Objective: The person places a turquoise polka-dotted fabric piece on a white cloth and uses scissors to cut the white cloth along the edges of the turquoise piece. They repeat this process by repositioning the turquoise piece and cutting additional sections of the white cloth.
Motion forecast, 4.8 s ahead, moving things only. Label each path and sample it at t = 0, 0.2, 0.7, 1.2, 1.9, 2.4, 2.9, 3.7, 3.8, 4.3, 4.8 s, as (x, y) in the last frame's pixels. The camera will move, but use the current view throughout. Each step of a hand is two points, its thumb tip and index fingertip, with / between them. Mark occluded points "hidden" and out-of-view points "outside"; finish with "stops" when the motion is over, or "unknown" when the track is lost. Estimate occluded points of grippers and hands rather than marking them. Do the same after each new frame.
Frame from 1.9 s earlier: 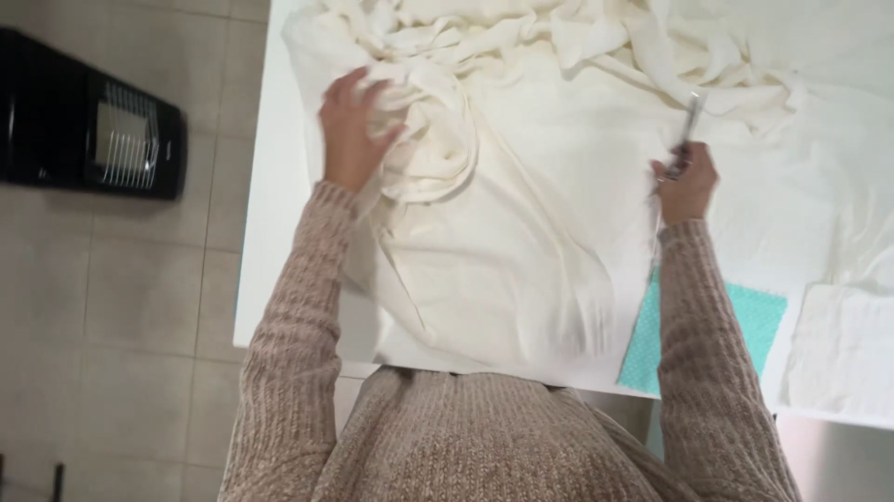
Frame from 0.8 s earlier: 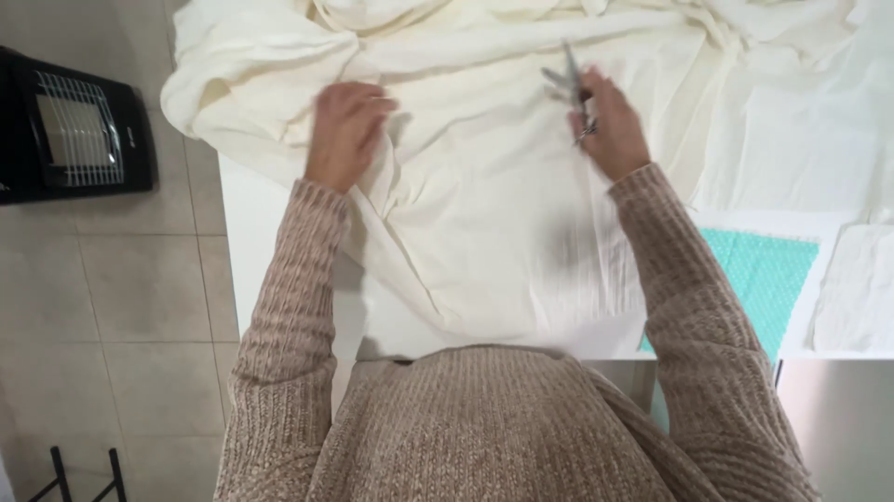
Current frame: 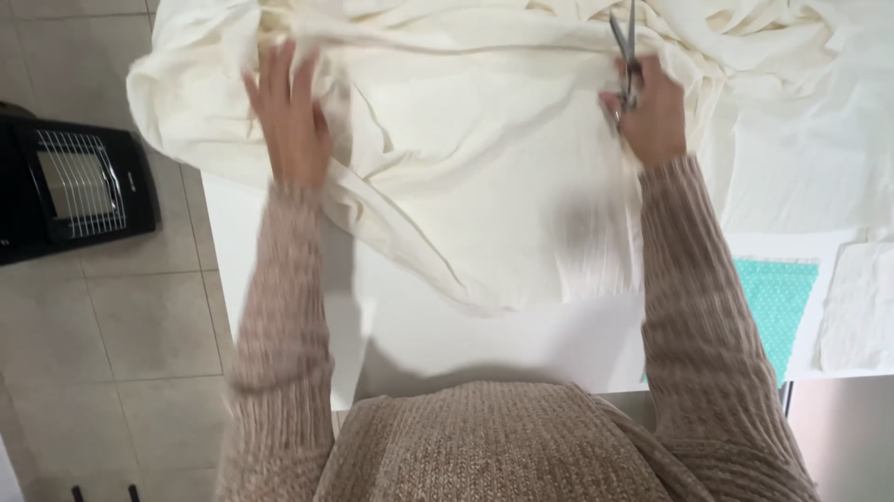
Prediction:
metal scissors: (629, 63) (649, 178) (565, 295) (571, 301) (574, 301) (602, 329) (601, 328) (772, 107) (774, 106) (616, 278) (611, 314)
large cream-white cloth: (468, 105) (476, 112) (489, 114) (465, 159) (427, 161) (452, 197) (476, 200) (494, 163) (492, 168) (452, 184) (452, 182)
left hand: (301, 100)/(307, 48) (341, 215)/(293, 195) (287, 206)/(309, 189) (280, 264)/(294, 249) outside (158, 331)/(162, 300) (255, 288)/(230, 270) (412, 144)/(412, 112) (393, 141)/(404, 108) (511, 163)/(520, 143) (433, 281)/(425, 246)
right hand: (601, 97)/(625, 70) (617, 191)/(637, 178) (551, 309)/(567, 286) (557, 315)/(573, 290) (566, 317)/(577, 287) (593, 330)/(601, 319) (598, 340)/(607, 329) (745, 117)/(787, 83) (747, 119)/(784, 90) (610, 285)/(616, 279) (608, 323)/(614, 315)

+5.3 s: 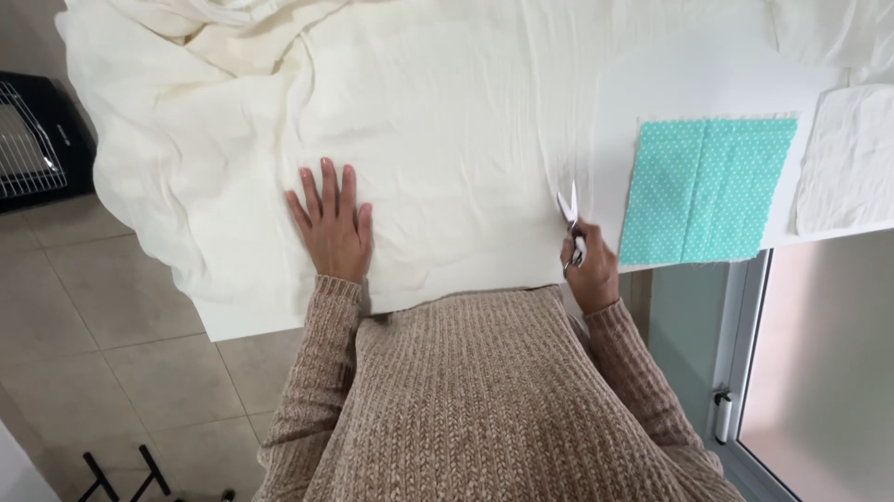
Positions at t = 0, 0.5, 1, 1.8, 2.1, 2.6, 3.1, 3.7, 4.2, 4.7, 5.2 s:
metal scissors: (573, 226) (601, 140) (578, 17) (580, 214) (571, 219) (580, 223) (591, 229) (692, 221) (671, 236) (661, 231) (657, 233)
large cream-white cloth: (377, 105) (370, 90) (380, 63) (241, 96) stops
turquoise polka-dot fabric square: (705, 191) (705, 191) (705, 191) (705, 191) (705, 191) (705, 191) (705, 191) (705, 191) (705, 191) (555, 195) (555, 199)
left hand: (369, 202)/(350, 165) (381, 154)/(367, 114) (372, 56)/(357, 11) (379, 166)/(366, 124) (373, 175)/(359, 130) (397, 203)/(388, 162) (476, 181)/(483, 137) (462, 191)/(464, 146) (502, 160)/(474, 156) (497, 153)/(467, 148) (499, 159)/(494, 164)
right hand: (567, 237)/(573, 226) (583, 159)/(589, 133) (564, 45)/(574, 26) (562, 223)/(570, 218) (552, 231)/(563, 227) (560, 233)/(571, 230) (566, 239)/(580, 234) (657, 223)/(679, 223) (638, 244)/(655, 240) (629, 239)/(646, 236) (624, 239)/(641, 238)

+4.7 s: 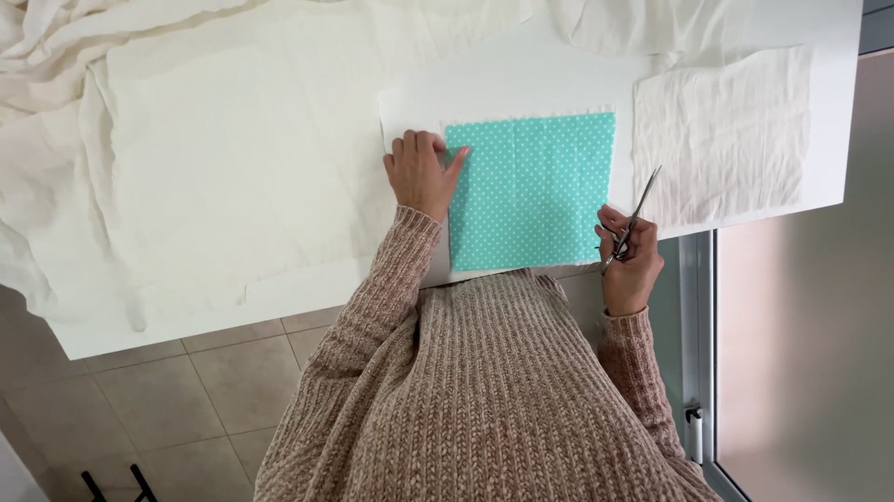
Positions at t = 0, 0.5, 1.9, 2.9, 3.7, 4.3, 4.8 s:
metal scissors: (633, 220) (630, 223) (543, 127) (527, 160) (528, 162) (550, 165) (476, 255)
turquoise polka-dot fabric square: (529, 191) (530, 196) (429, 141) (422, 146) (422, 148) (434, 150) (515, 153)
left hand: (469, 151)/(438, 148) (472, 157)/(466, 162) (372, 160)/(352, 153) (361, 209)/(336, 178) (357, 207)/(336, 183) (329, 219)/(314, 206) (343, 249)/(342, 243)
right hand: (603, 229)/(619, 226) (598, 230)/(614, 228) (501, 155)/(530, 140) (494, 191)/(523, 179) (496, 192)/(521, 181) (517, 191)/(537, 176) (459, 281)/(464, 264)

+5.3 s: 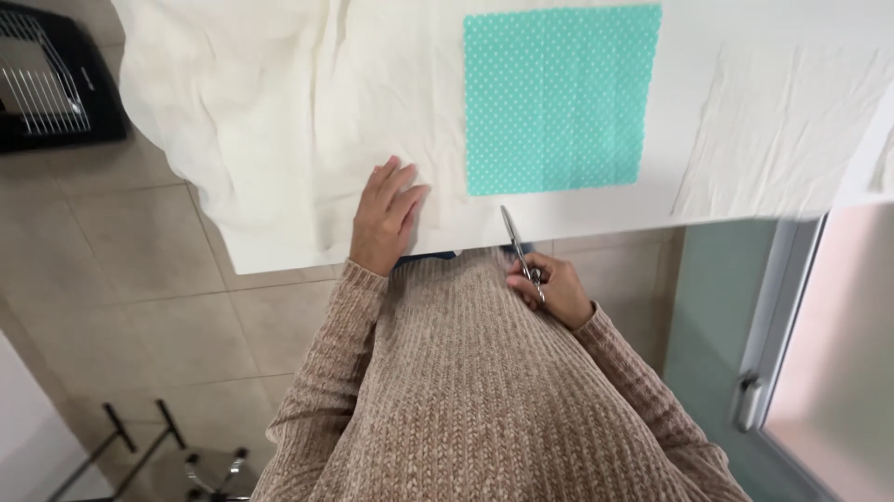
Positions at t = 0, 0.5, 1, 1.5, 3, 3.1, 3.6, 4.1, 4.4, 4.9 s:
metal scissors: (521, 255) (520, 247) (521, 243) (524, 230) (529, 200) (529, 201) (533, 181) (536, 164) (538, 158) (541, 143)
left hand: (420, 196)/(427, 186) (481, 211)/(491, 184) (480, 208)/(491, 184) (481, 209)/(490, 183) (482, 210)/(485, 191) stops
right hand: (507, 281)/(510, 271) (499, 263)/(504, 261) (500, 263)/(509, 271) (499, 244)/(505, 255) (505, 207)/(511, 230) (505, 210)/(512, 231) (511, 194)/(515, 215) (515, 175)/(517, 195) (517, 169)/(521, 190) (517, 153)/(523, 176)

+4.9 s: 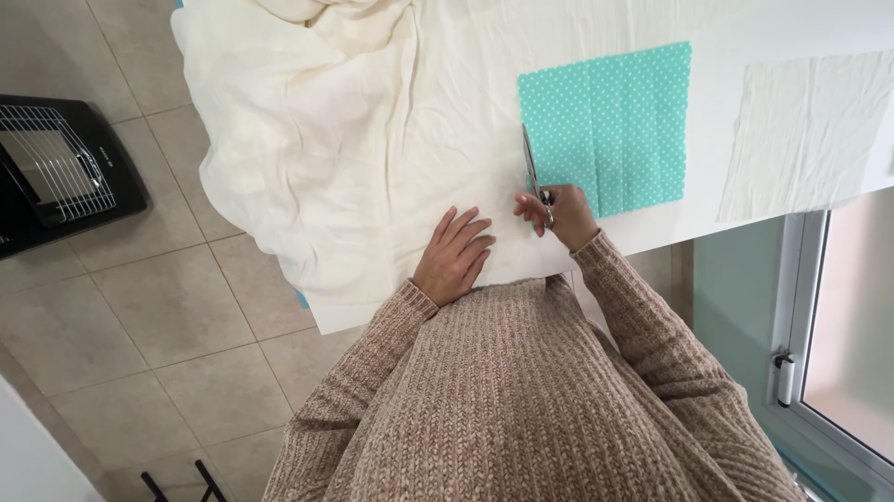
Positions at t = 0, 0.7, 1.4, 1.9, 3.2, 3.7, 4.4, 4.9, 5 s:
metal scissors: (536, 181) (533, 158) (536, 137) (533, 122) (589, 6) outside outside outside outside
left hand: (489, 249)/(494, 237) (489, 249)/(493, 238) (491, 249)/(495, 238) (491, 247)/(496, 237) (481, 104)/(455, 64) (482, 91)/(457, 50) (480, 86)/(457, 44) stops
right hand: (515, 195)/(524, 214) (513, 177)/(523, 197) (514, 149)/(522, 174) (513, 136)/(519, 159) (608, 40)/(603, 28) (597, 25)/(594, 6) (616, 5)/outside (602, 7)/outside (594, 10)/outside

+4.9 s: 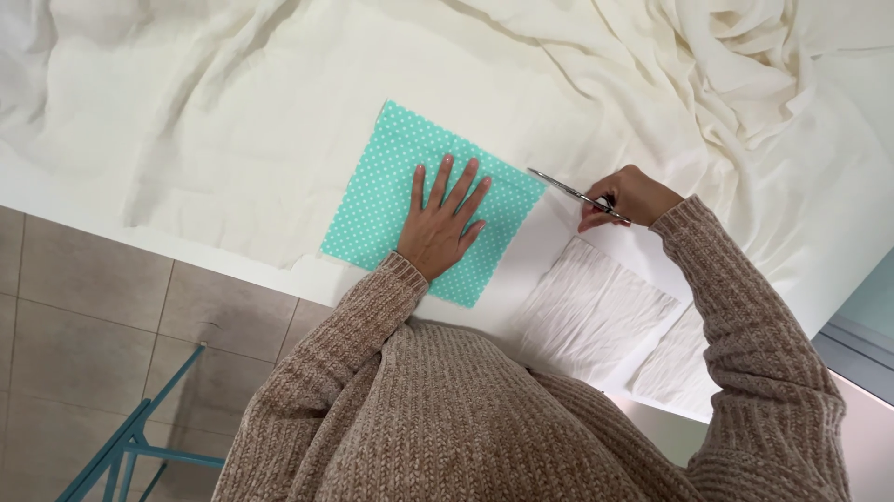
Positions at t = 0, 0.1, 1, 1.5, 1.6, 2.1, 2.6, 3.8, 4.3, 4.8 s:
metal scissors: (583, 198) (578, 195) (565, 188) (556, 183) (557, 182) (547, 178) (534, 170) (513, 158) (504, 153) (499, 152)
left hand: (485, 216)/(492, 177) (485, 217)/(492, 177) (485, 216)/(492, 175) (484, 216)/(488, 173) (484, 216)/(488, 173) (484, 216)/(485, 172) (486, 216)/(484, 171) (486, 215)/(481, 171) (487, 215)/(480, 170) (461, 198)/(446, 156)
right hand: (586, 230)/(589, 213) (581, 228)/(583, 211) (564, 221)/(565, 203) (555, 217)/(558, 202) (556, 217)/(559, 202) (548, 215)/(548, 196) (537, 207)/(538, 188) (514, 200)/(519, 177) (507, 193)/(511, 172) (503, 191)/(511, 174)

